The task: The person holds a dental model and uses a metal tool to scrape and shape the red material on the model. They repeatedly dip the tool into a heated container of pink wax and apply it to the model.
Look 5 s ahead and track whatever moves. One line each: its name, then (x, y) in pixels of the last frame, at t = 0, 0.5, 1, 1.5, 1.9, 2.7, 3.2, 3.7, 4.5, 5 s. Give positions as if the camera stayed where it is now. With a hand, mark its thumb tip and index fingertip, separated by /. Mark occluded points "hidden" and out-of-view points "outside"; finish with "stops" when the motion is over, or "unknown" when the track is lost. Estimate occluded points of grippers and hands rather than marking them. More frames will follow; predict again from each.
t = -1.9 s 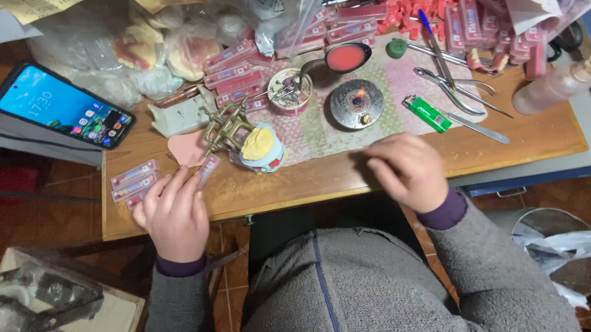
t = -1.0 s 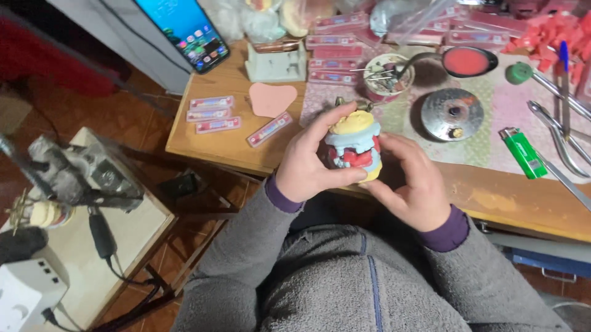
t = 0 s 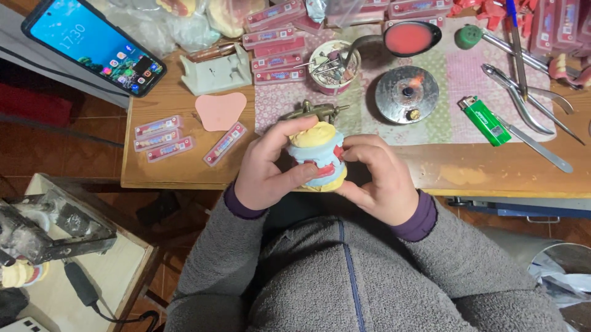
dental model on brass articulator: (318, 157) (315, 154) (321, 138) (325, 146) (328, 151) (323, 149) (319, 139) (320, 137) (339, 131) (336, 128)
left hand: (316, 169)/(313, 122) (313, 159)/(310, 118) (312, 127)/(313, 92) (318, 155)/(317, 106) (316, 164)/(318, 112) (332, 174)/(323, 108) (329, 164)/(316, 99) (332, 165)/(319, 95) (343, 166)/(318, 91) (338, 167)/(307, 90)
right hand: (330, 183)/(350, 153) (332, 183)/(342, 153) (332, 176)/(361, 136) (338, 182)/(364, 133) (341, 182)/(365, 127) (589, 121)/outside (550, 61)/(546, 56) (532, 37)/(542, 25) unknown

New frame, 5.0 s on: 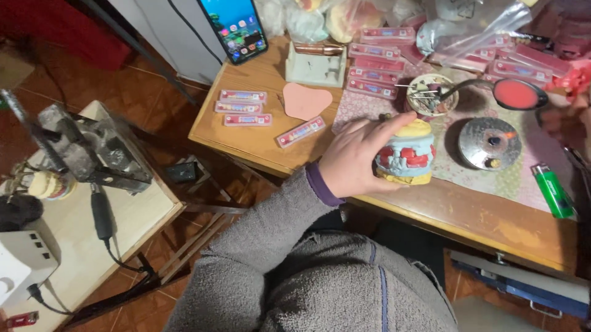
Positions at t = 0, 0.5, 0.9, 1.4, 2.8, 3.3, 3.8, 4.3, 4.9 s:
straight metal wax carver: hidden outside (463, 218) (435, 230) (448, 243) outside (544, 154) stops
metal wax spatula with curved tip: hidden (585, 132) (585, 132) (585, 132) (585, 132) (585, 132) (585, 132) (585, 132) (569, 163)
left hand: (402, 188)/(412, 111) (403, 185)/(413, 110) (393, 185)/(412, 113) (394, 188)/(409, 120) (392, 188)/(409, 121) (397, 184)/(420, 119) (394, 183)/(413, 118) (389, 181)/(408, 117) (393, 188)/(416, 122)

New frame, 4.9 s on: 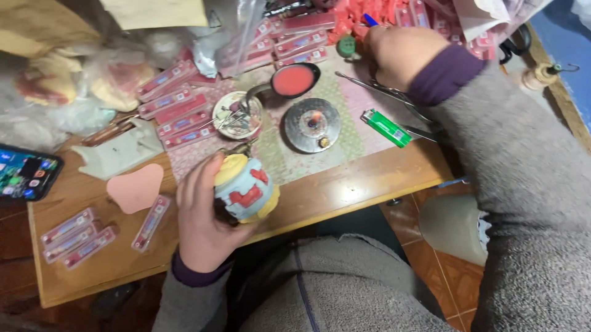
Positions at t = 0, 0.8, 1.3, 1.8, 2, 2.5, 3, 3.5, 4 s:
dental model on brass articulator: (244, 187) (238, 187) (235, 189) stops
metal wax spatula with curved tip: (373, 97) (364, 183) (309, 257) (295, 264) (294, 266) (292, 270) (296, 269) (316, 253) (405, 135)
left hand: (258, 216)/(219, 157) (256, 212)/(206, 160) stops
right hand: (373, 60)/(375, 45) (326, 183)/(335, 179) (255, 225)/(267, 225) (249, 229)/(253, 230) (246, 230)/(251, 231) (244, 229)/(250, 233) (249, 233)/(257, 236) (266, 231)/(280, 233) (377, 155)/(395, 131)

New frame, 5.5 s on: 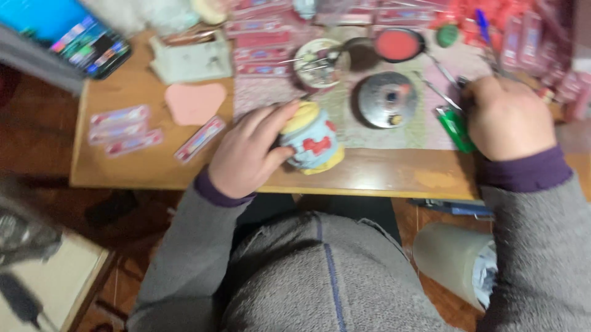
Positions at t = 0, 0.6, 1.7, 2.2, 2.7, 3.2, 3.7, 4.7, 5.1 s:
metal wax spatula with curved tip: (445, 97) (445, 97) (445, 97) (445, 97) (445, 97) (458, 102) (477, 110) (456, 122) (464, 97)
left hand: (290, 154)/(295, 103) (291, 132)/(291, 90) (275, 117)/(280, 83) (284, 121)/(289, 87) (280, 104)/(289, 75) (304, 112)/(296, 68) (317, 107)/(307, 72) (327, 121)/(307, 76) (329, 119)/(312, 76)
right hand: (483, 97)/(480, 104) (480, 93)/(480, 90) (423, 126)/(432, 119) (490, 63)/(498, 72) (478, 90)/(476, 85) (472, 100)/(469, 92) (479, 111)/(474, 96) (461, 114)/(432, 125) (473, 88)/(452, 82)

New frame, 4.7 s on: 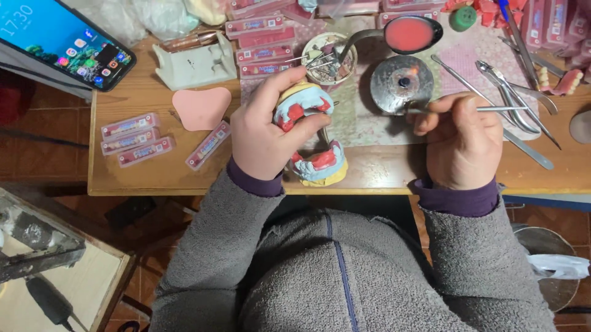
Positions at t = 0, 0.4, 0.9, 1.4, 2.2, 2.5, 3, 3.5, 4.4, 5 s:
metal wax spatula with curved tip: (466, 110) (478, 81) (480, 86) (483, 90) (470, 91) (469, 94) (478, 91) (475, 92) (385, 159) (350, 181)
left hand: (325, 118)/(300, 73) (327, 116)/(307, 72) (321, 125)/(303, 69) (322, 114)/(306, 74) (323, 118)/(301, 77) (323, 120)/(305, 73) (329, 122)/(317, 80) (329, 124)/(316, 82) (324, 130)/(319, 89) (319, 132)/(319, 90)
right hand: (471, 101)/(440, 115) (485, 71)/(461, 66) (491, 80)/(471, 73) (489, 83)/(467, 80) (490, 91)/(465, 94) (491, 91)/(465, 95) (497, 81)/(468, 84) (490, 85)/(460, 81) (364, 152)/(386, 151) (333, 162)/(354, 166)

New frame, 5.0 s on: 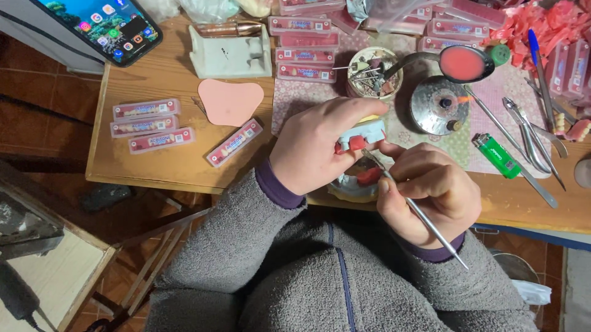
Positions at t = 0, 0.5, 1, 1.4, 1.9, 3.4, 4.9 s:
metal wax spatula with curved tip: (412, 205) (417, 208) (415, 208) (424, 208) (408, 212) (412, 208) (414, 206)
right hand: (383, 180)/(409, 189) (376, 178)/(400, 184) (367, 175)/(393, 182) (371, 172)/(391, 178) (360, 170)/(382, 177) (369, 172)/(389, 180) (365, 167)/(385, 177)

